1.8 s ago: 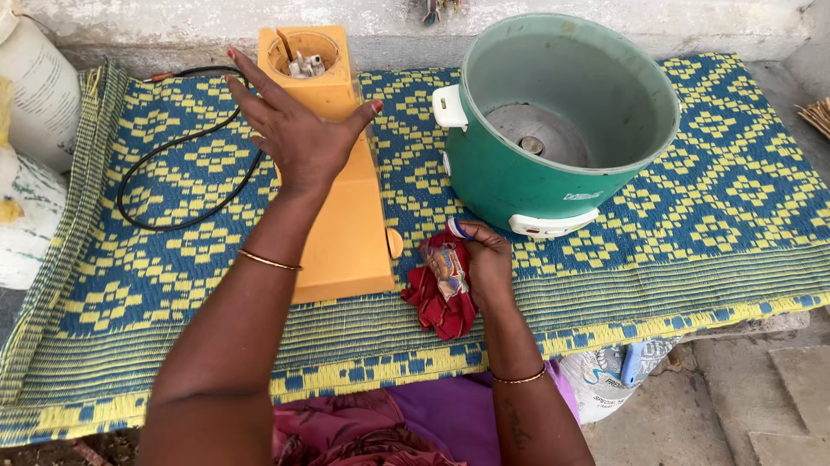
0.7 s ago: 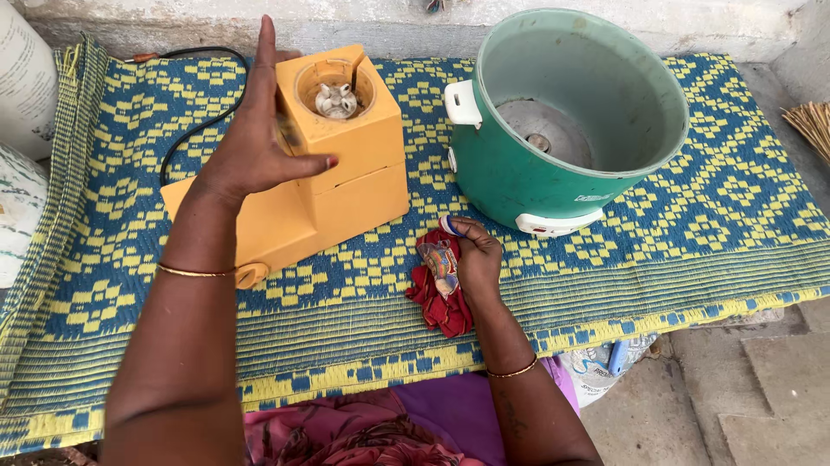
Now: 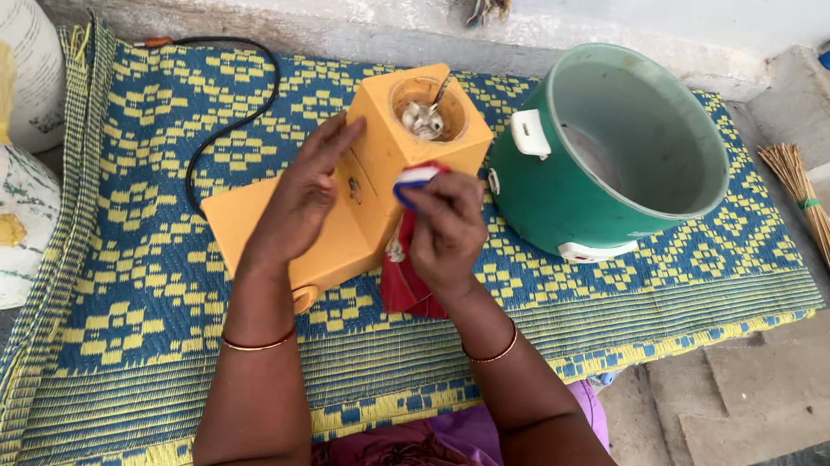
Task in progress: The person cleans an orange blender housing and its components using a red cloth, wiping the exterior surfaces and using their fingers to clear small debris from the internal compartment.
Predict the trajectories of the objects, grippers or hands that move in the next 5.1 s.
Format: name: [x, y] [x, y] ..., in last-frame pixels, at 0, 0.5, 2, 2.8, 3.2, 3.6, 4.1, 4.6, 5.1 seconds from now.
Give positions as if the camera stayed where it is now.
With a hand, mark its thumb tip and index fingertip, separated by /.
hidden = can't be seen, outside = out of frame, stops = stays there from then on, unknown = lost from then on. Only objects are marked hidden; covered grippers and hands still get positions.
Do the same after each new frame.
orange blender housing: [364, 197] [334, 193] [344, 192] stops
red striped cloth: [406, 259] [380, 258] [407, 236] [391, 265] [383, 329] [376, 311] [374, 317] [366, 309] [376, 291]
left hand: [329, 185]/[356, 120] [299, 183]/[319, 113] [294, 188]/[316, 112] [296, 184]/[319, 115] [301, 186]/[317, 113] [298, 187]/[313, 113] [301, 185]/[314, 111] [308, 186]/[319, 112] [312, 187]/[323, 111]
right hand: [422, 204]/[407, 187] [395, 198]/[375, 180] [450, 160]/[457, 138] [425, 220]/[449, 198] [407, 263]/[407, 244] [408, 246]/[419, 233] [406, 243]/[416, 226] [414, 236]/[426, 207] [429, 215]/[444, 177]

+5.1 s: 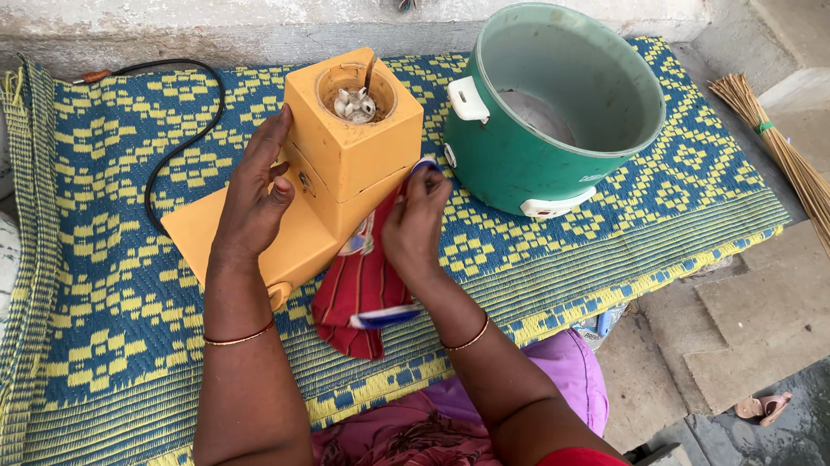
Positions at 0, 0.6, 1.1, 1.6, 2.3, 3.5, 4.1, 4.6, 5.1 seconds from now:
red striped cloth: [362, 285] [344, 311] [341, 313] [348, 288] [340, 293] [345, 273] [335, 281] [378, 282] [502, 294]
left hand: [284, 185]/[285, 111] [284, 185]/[283, 110] [283, 186]/[282, 111] [283, 191]/[282, 117] [272, 193]/[279, 118] [66, 179]/[151, 121] [114, 169]/[185, 123] stops
right hand: [404, 204]/[415, 165] [350, 249]/[354, 202] [353, 249]/[357, 203] [367, 224]/[349, 181] [337, 272]/[321, 238] [310, 310]/[270, 302] [274, 320]/[239, 309] [333, 303]/[315, 283] [547, 214]/[547, 195]

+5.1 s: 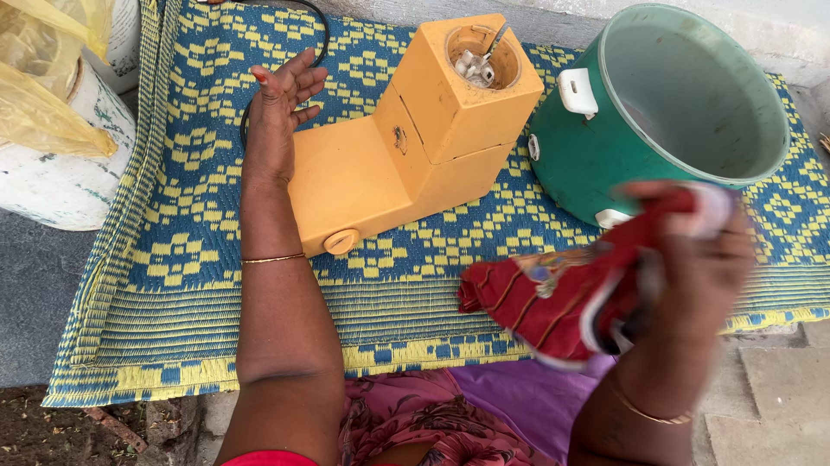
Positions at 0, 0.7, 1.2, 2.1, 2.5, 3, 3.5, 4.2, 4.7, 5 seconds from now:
red striped cloth: [590, 287] [447, 312] [421, 316] [448, 302] [424, 320] [403, 311] [399, 297] [389, 298] stops
left hand: [258, 76]/[310, 53] [265, 78]/[314, 54] [268, 75]/[316, 54] [459, 244]/[481, 207] [361, 283]/[366, 272] [326, 261]/[320, 248] [324, 249]/[319, 239] [310, 250]/[306, 245] [322, 251]/[320, 248] [308, 256]/[306, 252]
right hand: [666, 217]/[672, 197] [372, 236]/[359, 221] [361, 236]/[347, 209] [465, 239]/[474, 235] [410, 282]/[395, 285] [368, 262]/[359, 243] [362, 239]/[361, 223] [361, 235]/[359, 227] [374, 234]/[375, 230] [368, 238]/[369, 230]

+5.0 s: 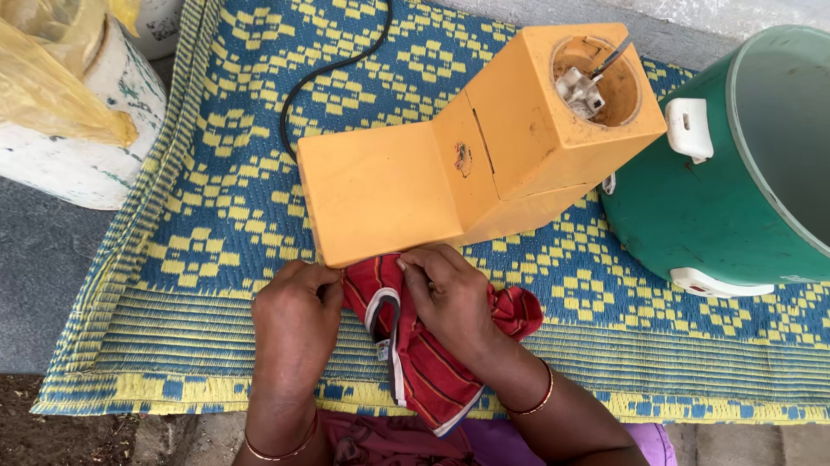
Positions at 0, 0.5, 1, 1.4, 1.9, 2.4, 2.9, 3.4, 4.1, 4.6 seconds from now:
red striped cloth: [425, 344] [429, 355] [434, 373] [433, 360] [436, 359] [429, 365] [445, 380] [521, 301] [500, 300] [485, 317]
left hand: [338, 277]/[337, 272] [344, 286]/[347, 281] [356, 296]/[358, 291] [360, 284]/[362, 281] [347, 284]/[349, 281] [340, 297]/[345, 292] [430, 309]/[430, 299] [441, 433]/[469, 381] [401, 290]/[414, 223] [383, 277]/[373, 178]
right hand: [409, 266]/[411, 257] [397, 273]/[395, 258] [376, 283]/[367, 269] [405, 270]/[404, 262] [420, 266]/[423, 262] [409, 276]/[410, 268] [434, 261]/[432, 255] [617, 271]/[612, 268] [567, 258]/[568, 246] [422, 266]/[423, 250]

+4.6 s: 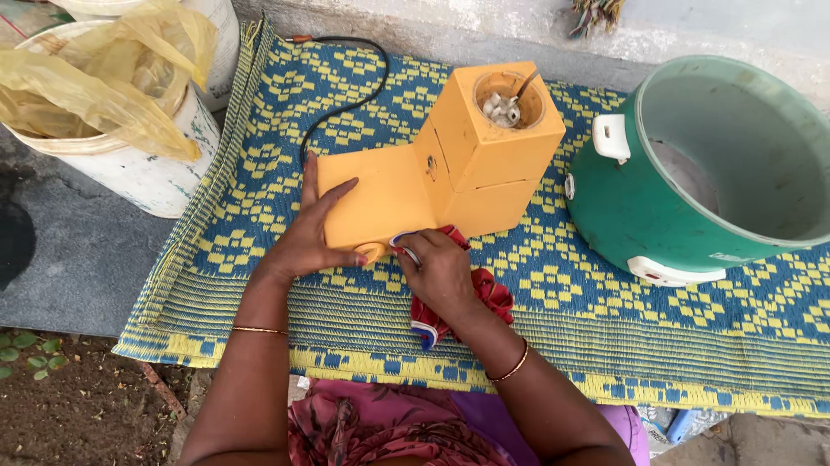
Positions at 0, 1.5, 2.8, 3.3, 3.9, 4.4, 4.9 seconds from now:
orange blender housing: [438, 171] [444, 89] stops
red striped cloth: [454, 295] [402, 193] [382, 190] [409, 186] [407, 190] [401, 195] [375, 206]
left hand: [368, 260]/[360, 183] [329, 104]/[335, 100] [331, 88]/[337, 90] [330, 86]/[337, 89] [330, 91]/[336, 93] stops
right hand: [401, 253]/[401, 239] [390, 97]/[394, 91] [390, 131]/[369, 117] [374, 150]/[354, 138] [339, 163]/[313, 133] [335, 167]/[313, 134] [382, 169]/[357, 138]

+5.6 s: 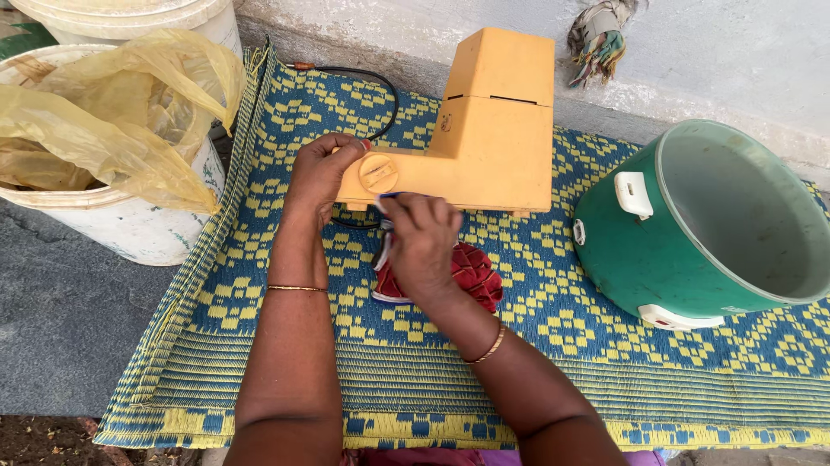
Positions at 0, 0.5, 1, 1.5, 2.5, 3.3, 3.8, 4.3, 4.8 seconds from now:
red striped cloth: [451, 269] [439, 272] [427, 267] [464, 269] [431, 258] stops
left hand: [361, 144]/[366, 147] [361, 143]/[364, 146] [361, 143]/[363, 143] [359, 142]/[361, 142] [372, 196]/[364, 146] [372, 187]/[366, 144] [369, 226]/[393, 177] [358, 198]/[356, 182] [367, 178]/[371, 155]
right hand: [400, 221]/[383, 198] [409, 225]/[392, 198] [463, 218]/[443, 196] [386, 222]/[361, 196] [477, 217]/[455, 192] stops

